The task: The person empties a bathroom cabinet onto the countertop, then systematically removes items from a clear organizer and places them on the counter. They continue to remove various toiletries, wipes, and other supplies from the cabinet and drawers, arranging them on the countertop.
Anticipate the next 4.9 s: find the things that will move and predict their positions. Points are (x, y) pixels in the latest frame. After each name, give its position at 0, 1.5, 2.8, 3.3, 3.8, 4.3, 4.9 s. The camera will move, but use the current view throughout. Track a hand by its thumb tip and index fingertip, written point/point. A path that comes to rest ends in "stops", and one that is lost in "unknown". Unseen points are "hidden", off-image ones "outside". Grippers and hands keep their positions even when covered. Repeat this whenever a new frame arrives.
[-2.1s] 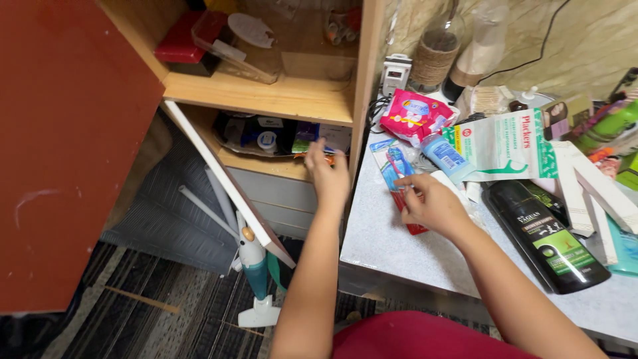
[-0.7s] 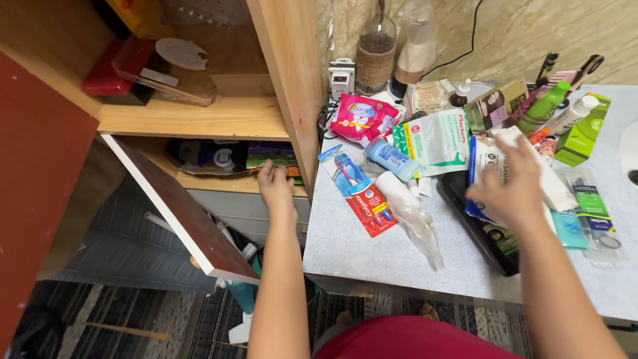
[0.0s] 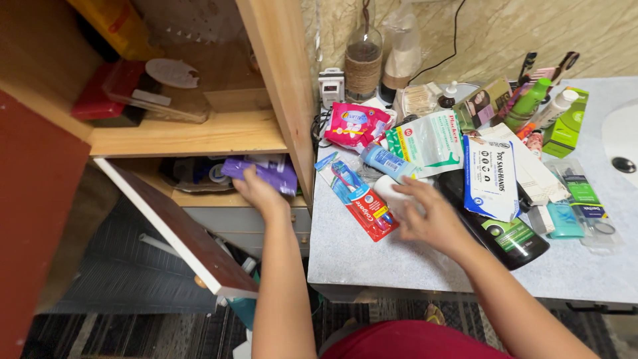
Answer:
purple wipes pack: (262, 172) outside outside stops
light green Select wipes pack: (256, 176) (256, 176) (257, 173) (331, 266) outside outside outside
left hand: (253, 169)/(250, 165) (496, 271)/(500, 258) (260, 170)/(255, 164) (353, 307)/(329, 287) (576, 334)/(531, 285) (535, 300)/(515, 273) (288, 200)/(278, 196)
right hand: (404, 209)/(396, 189) outside (367, 213)/(352, 209) (363, 267)/(351, 234) outside (616, 265)/(612, 233) (402, 222)/(395, 197)

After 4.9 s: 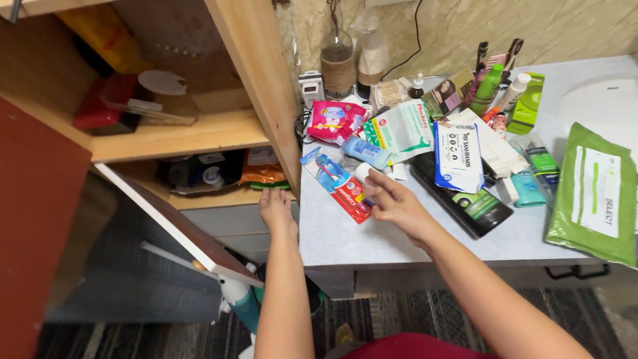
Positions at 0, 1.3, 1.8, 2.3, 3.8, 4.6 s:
orange wipes pack: (262, 168) (476, 199) (584, 177) (608, 177) stops
bright green FitRight wipes pack: (269, 184) (269, 184) (269, 184) (269, 184) (267, 168) (238, 160)
left hand: (276, 189)/(267, 187) (485, 300)/(484, 287) (392, 221)/(385, 205) (278, 187)/(266, 187) (271, 178)/(275, 185) (237, 173)/(241, 167)
right hand: (373, 194)/(367, 174) (509, 209)/(536, 164) (543, 203)/(559, 174) (365, 193)/(358, 174) (344, 206)/(334, 197) (311, 209)/(301, 201)

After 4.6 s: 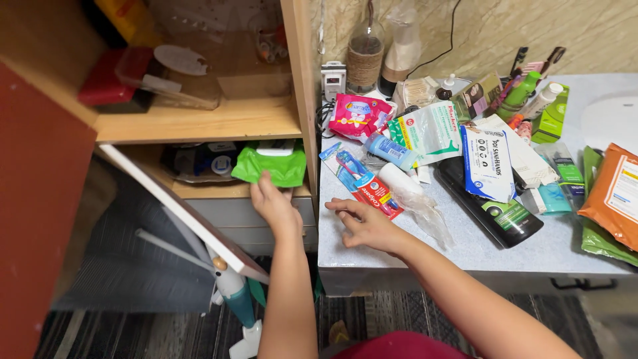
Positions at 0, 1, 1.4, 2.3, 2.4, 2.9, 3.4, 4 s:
bright green FitRight wipes pack: (271, 164) (620, 222) outside (600, 203) (600, 203) (600, 203) (600, 203) (613, 208)
small white cabinet door with wooden knob: (184, 214) (184, 214) (184, 214) (213, 201) (222, 191) (234, 180) stops
large cabinet door, white with red-brown inside: (38, 199) (38, 199) (38, 199) (38, 199) (38, 199) (38, 199) (88, 130) (229, 107)
left hand: (264, 176)/(267, 170) (628, 318)/(609, 287) (563, 296)/(553, 272) (312, 258)/(284, 241) (321, 252)/(299, 233) (98, 319)/(68, 336) (253, 270)/(222, 265) (431, 242)/(403, 207)
right hand: (340, 220)/(328, 210) outside (614, 258)/(626, 223) (389, 229)/(378, 206) (386, 228)/(375, 206) (373, 223)/(366, 199) (399, 230)/(388, 206) (594, 232)/(633, 217)

